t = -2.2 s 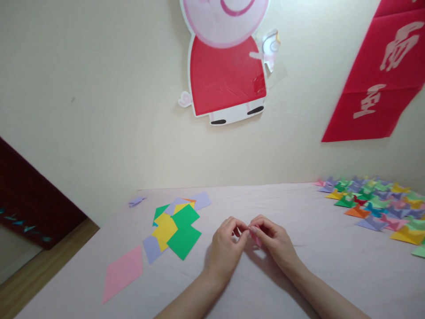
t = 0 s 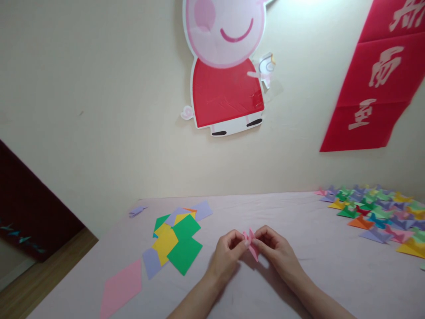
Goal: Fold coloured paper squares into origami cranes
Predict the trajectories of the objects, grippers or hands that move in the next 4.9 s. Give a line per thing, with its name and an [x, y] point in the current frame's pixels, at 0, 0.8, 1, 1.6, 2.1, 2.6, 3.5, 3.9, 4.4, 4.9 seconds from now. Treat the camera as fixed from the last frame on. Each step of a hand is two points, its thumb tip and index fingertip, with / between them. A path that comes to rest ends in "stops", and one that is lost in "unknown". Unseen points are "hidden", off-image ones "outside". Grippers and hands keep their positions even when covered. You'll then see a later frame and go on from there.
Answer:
left hand: [251, 242]/[246, 249] [250, 242]/[248, 243] [250, 241]/[247, 243] [249, 243]/[243, 236] [251, 246]/[249, 245] [245, 237]/[247, 246] [252, 242]/[252, 251] [255, 245]/[253, 254] [252, 243]/[247, 256] [248, 242]/[245, 254]

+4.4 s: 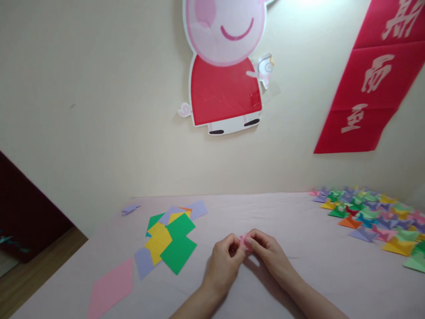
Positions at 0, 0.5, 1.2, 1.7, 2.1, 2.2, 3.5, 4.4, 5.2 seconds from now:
pink origami crane: [244, 242] [242, 237] [244, 240] [244, 242] [251, 252] [263, 253] hidden hidden [381, 248]
yellow paper square: [158, 242] [158, 242] [158, 242] [158, 242] [158, 242] [158, 242] [158, 242] [158, 244] [210, 256]
left hand: [245, 242]/[240, 254] [241, 240]/[238, 252] [242, 244]/[243, 250] [244, 242]/[245, 244] [242, 248]/[245, 245] [242, 247]/[245, 245] [240, 248]/[246, 248] [165, 236]/[161, 231] unknown
right hand: [243, 239]/[247, 248] [245, 240]/[249, 249] [249, 235]/[249, 241] [243, 241]/[244, 246] [259, 248]/[261, 256] [272, 248]/[275, 258] unknown

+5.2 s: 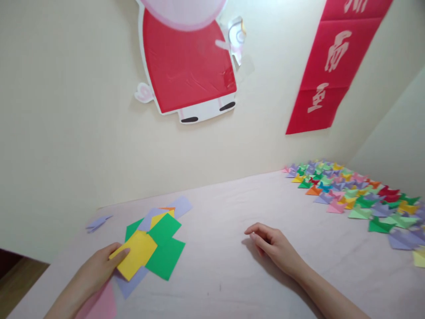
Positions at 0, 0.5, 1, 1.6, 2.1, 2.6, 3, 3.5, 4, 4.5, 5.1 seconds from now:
yellow paper square: [201, 255] [248, 254] [244, 258] [241, 256] [245, 262] [243, 260] [243, 258] [246, 256] [247, 259] [248, 266] [254, 267]
right hand: [251, 234]/[246, 237] [264, 252]/[247, 232] [256, 264]/[258, 272] [253, 247]/[250, 250] [251, 248]/[249, 254] [251, 248]/[248, 254] [250, 248]/[248, 253] [251, 257]/[248, 251] [269, 246]/[262, 236] [258, 262]/[247, 259] [264, 259]/[257, 267]

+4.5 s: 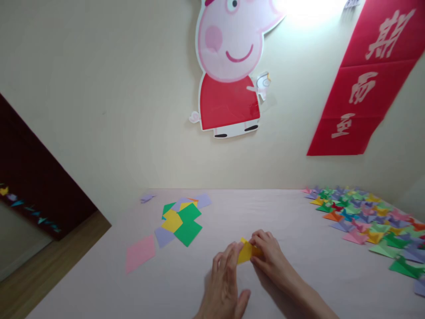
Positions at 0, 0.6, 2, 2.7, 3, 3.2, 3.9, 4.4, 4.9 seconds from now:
left hand: [236, 289]/[237, 249] [252, 290]/[246, 258] [250, 275]/[251, 253] [250, 273]/[246, 256] [241, 277]/[236, 261] [235, 278]/[233, 261] [247, 284]/[242, 253] [246, 290]/[242, 249] [255, 297]/[245, 251]
right hand: [257, 255]/[248, 250] [263, 254]/[255, 257] [254, 241]/[250, 246] [249, 248]/[249, 241] [261, 244]/[260, 237] [268, 240]/[264, 238] [259, 259]/[256, 263] [248, 240]/[248, 245] [247, 238]/[246, 242]

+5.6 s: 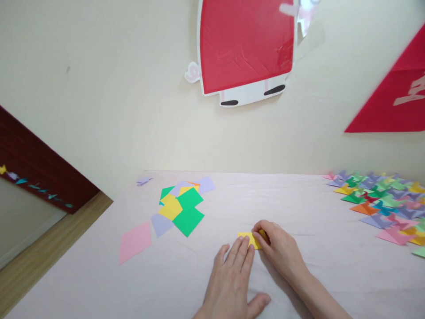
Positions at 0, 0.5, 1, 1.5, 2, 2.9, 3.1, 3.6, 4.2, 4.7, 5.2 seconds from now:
left hand: [269, 299]/[255, 247] [266, 297]/[256, 249] [256, 286]/[244, 248] [249, 278]/[239, 248] [249, 240]/[256, 232] [241, 260]/[245, 265] [238, 255]/[241, 262] [264, 298]/[254, 252] [268, 299]/[252, 250] [270, 298]/[253, 249] [269, 296]/[253, 253]
right hand: [257, 232]/[256, 236] [257, 233]/[254, 237] [250, 241]/[251, 231] [270, 237]/[268, 224] [262, 251]/[261, 250] [270, 252]/[258, 254] [268, 248]/[263, 253] [255, 234]/[255, 240] [254, 233]/[254, 237] [254, 233]/[252, 234] [253, 242]/[250, 229]

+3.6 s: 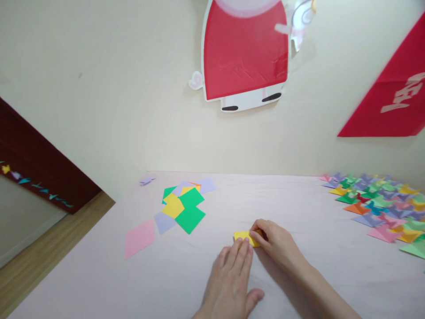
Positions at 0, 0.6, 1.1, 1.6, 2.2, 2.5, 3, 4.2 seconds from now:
yellow paper square: [246, 238] [247, 238] [248, 238] [249, 238] [250, 240] [248, 243] [245, 217] [249, 212]
left hand: [261, 290]/[253, 248] [266, 291]/[251, 247] [268, 290]/[251, 246] [266, 288]/[251, 249] [241, 272]/[234, 248] [245, 255]/[241, 230] [244, 220]/[241, 217] [254, 204]/[245, 194]
right hand: [254, 231]/[253, 237] [253, 231]/[253, 235] [253, 231]/[251, 232] [252, 240]/[249, 227] [269, 235]/[258, 223] [258, 242]/[257, 239] [262, 215]/[259, 205] [263, 216]/[257, 218]

